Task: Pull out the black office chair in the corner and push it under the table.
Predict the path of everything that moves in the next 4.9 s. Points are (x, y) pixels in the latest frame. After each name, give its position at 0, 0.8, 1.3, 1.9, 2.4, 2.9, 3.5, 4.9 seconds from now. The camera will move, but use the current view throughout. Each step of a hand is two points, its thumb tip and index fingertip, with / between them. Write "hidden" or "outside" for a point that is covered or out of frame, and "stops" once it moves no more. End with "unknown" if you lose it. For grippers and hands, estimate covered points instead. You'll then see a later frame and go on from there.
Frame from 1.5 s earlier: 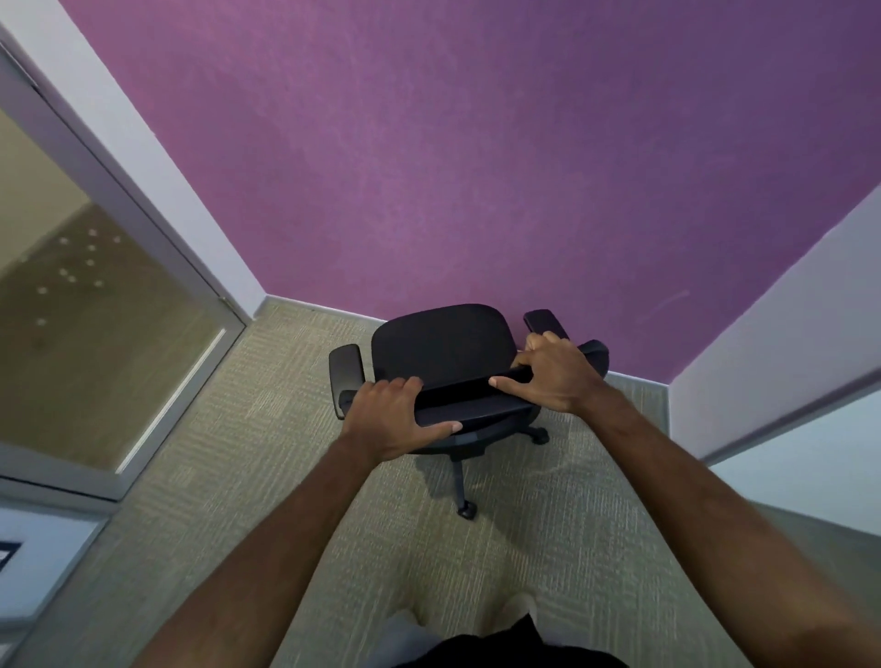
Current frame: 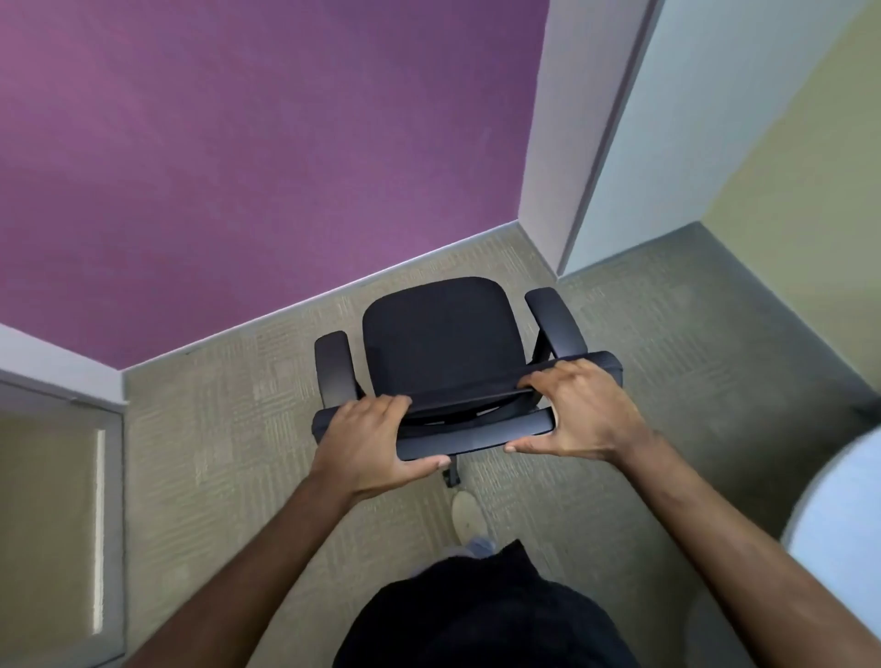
black office chair: (454, 386) (536, 380) (583, 323) (692, 281) (785, 263) (829, 254) outside outside
left hand: (447, 454)/(404, 404) (506, 439)/(486, 375) (546, 323)/(549, 281) (667, 246)/(681, 220) (762, 196)/(788, 184) (820, 158)/(853, 161) outside outside
right hand: (505, 442)/(522, 387) (566, 456)/(609, 416) (592, 352)/(646, 348) (704, 273)/(755, 297) (788, 224)/(832, 259) (833, 177)/(871, 228) outside outside

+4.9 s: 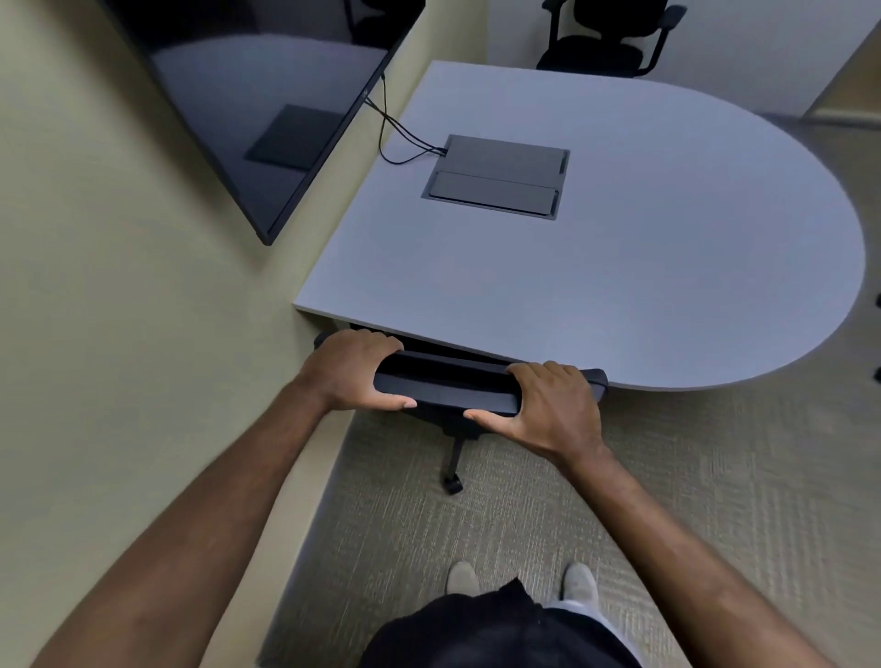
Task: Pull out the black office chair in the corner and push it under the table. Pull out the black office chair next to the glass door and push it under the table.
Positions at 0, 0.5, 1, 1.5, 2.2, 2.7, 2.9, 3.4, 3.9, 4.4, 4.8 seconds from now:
black office chair: (457, 393) (445, 376) (431, 364) (428, 364) (448, 375) stops
left hand: (411, 397)/(398, 349) (398, 372)/(384, 329) (381, 353)/(371, 316) (385, 359)/(370, 324) (551, 390)/(533, 344) (834, 423)/(797, 373) outside outside outside outside outside
right hand: (469, 407)/(517, 381) (452, 381)/(502, 360) (432, 364)/(486, 352) (435, 371)/(486, 358) (610, 395)/(627, 368) outside outside outside outside outside outside

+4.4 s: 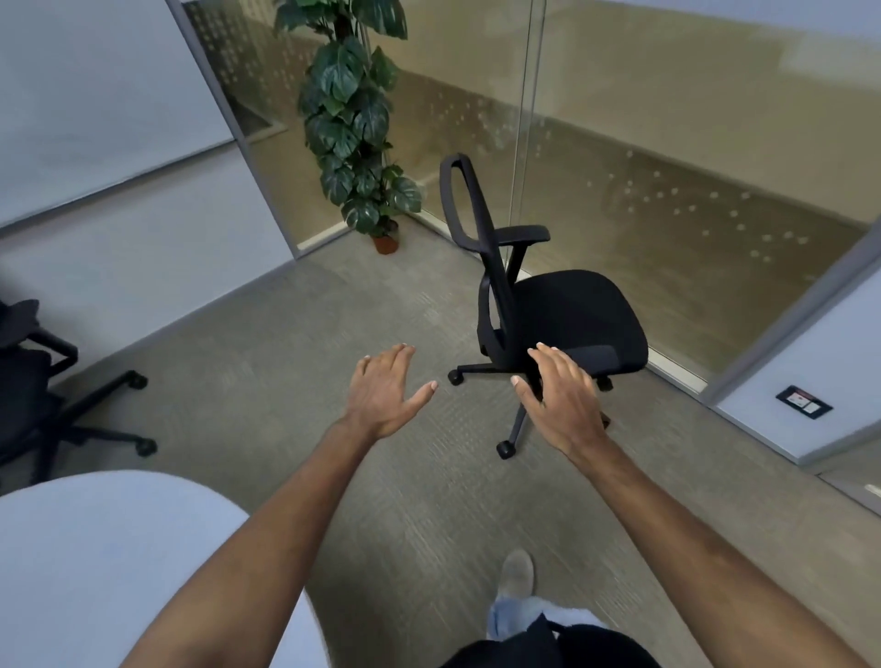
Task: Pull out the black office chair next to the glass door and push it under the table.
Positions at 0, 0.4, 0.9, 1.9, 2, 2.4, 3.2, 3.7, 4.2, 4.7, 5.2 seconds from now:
black office chair: (537, 310) (537, 310) (537, 310) (522, 331) (521, 329) (519, 326) (506, 364) (495, 417) (463, 456) (440, 473) (404, 486)
left hand: (434, 373)/(407, 343) (429, 251)/(412, 234) (439, 181)/(441, 164) (455, 180)/(479, 189) (441, 183)/(476, 192) (431, 179)/(467, 184) (435, 185)/(479, 202) (456, 216)/(497, 245) (474, 245)/(502, 288) (498, 276)/(511, 322) (478, 303)/(480, 356)
right hand: (517, 371)/(532, 347) (481, 257)/(496, 245) (437, 196)/(471, 195) (463, 193)/(498, 216) (463, 191)/(495, 220) (451, 190)/(468, 223) (431, 202)/(433, 239) (431, 230)/(420, 273) (430, 256)/(408, 296) (443, 277)/(415, 306) (419, 295)/(390, 323)

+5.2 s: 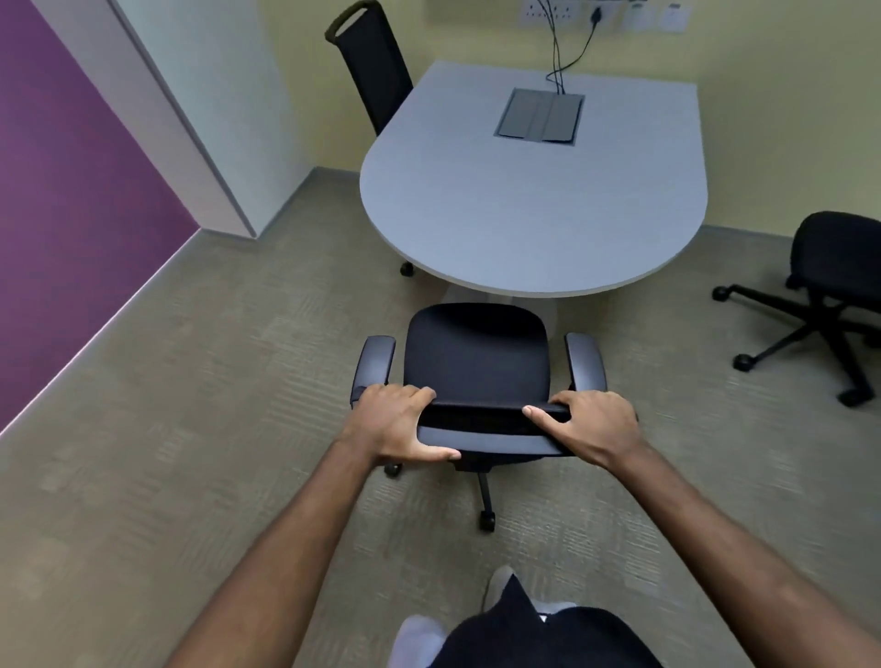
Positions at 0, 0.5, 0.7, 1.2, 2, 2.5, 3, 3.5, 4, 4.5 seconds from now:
black office chair: (479, 402) (462, 392) (458, 395) (451, 391) (453, 390) (455, 378) (453, 345) (458, 319) (465, 301) (456, 303)
left hand: (458, 450)/(426, 401) (438, 438)/(416, 389) (433, 440)/(413, 390) (430, 440)/(409, 389) (419, 445)/(408, 389) (420, 429)/(405, 381) (424, 376)/(411, 336) (431, 329)/(418, 297) (442, 298)/(427, 273) (410, 300)/(401, 271)
right hand: (526, 406)/(550, 401) (511, 399)/(536, 399) (506, 403)/(533, 402) (500, 408)/(529, 403) (500, 468)/(526, 415) (505, 449)/(530, 412) (493, 392)/(520, 370) (491, 344)/(518, 326) (504, 311)/(525, 294) (463, 317)/(499, 300)

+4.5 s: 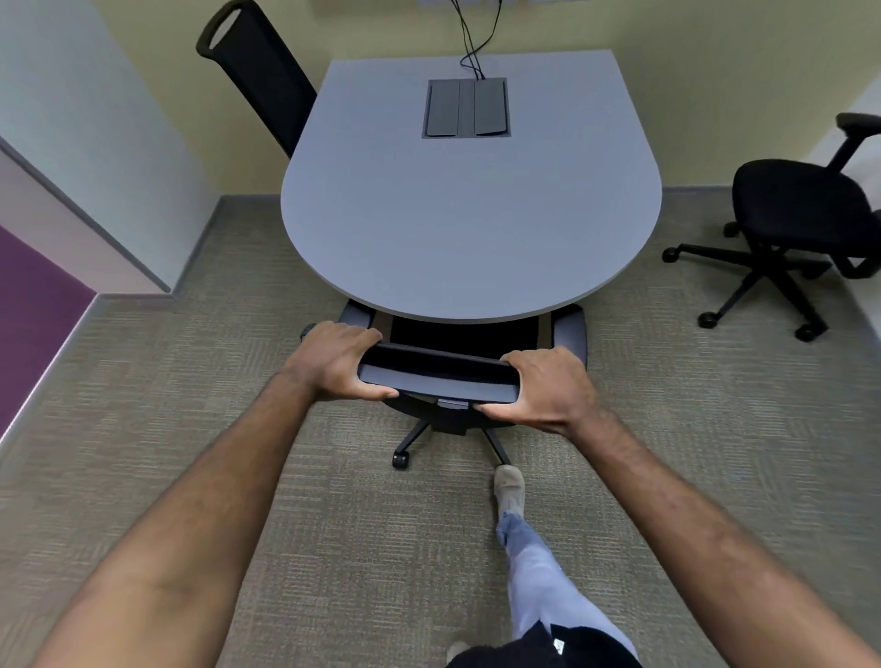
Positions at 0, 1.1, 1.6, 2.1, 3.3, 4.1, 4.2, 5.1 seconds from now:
black office chair: (454, 379) (468, 398) (473, 391) (485, 373) (450, 416) (463, 356) (462, 353) (469, 373)
left hand: (396, 389)/(373, 347) (448, 433)/(398, 395) (461, 422)/(411, 388) (471, 387)/(422, 355) (416, 454)/(370, 410) (440, 353)/(395, 328) (440, 349)/(396, 325) (441, 367)/(400, 335)
right hand: (473, 404)/(503, 361) (532, 435)/(546, 388) (545, 421)/(554, 380) (551, 382)/(559, 348) (507, 458)/(524, 403) (514, 353)/(532, 327) (513, 348)/(529, 321) (518, 370)/(542, 325)

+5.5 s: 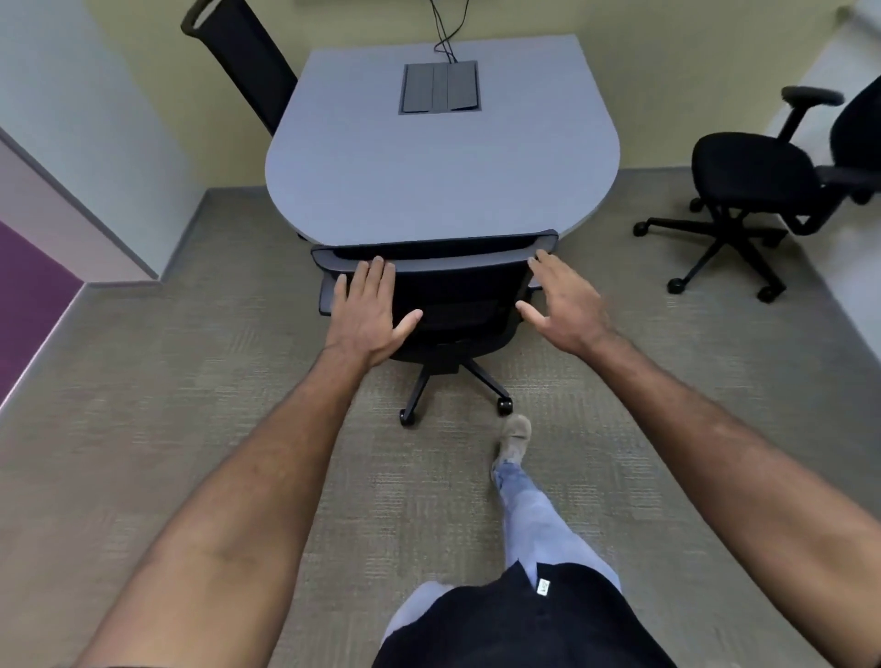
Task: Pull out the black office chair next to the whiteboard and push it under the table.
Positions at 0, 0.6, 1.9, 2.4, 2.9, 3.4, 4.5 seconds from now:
black office chair: (778, 179) (778, 179) (778, 179) (778, 179) (778, 179) outside outside
left hand: (416, 310)/(386, 269) (575, 373)/(556, 332) outside outside outside outside outside
right hand: (523, 309)/(538, 266) (679, 396)/(692, 365) outside outside outside outside outside

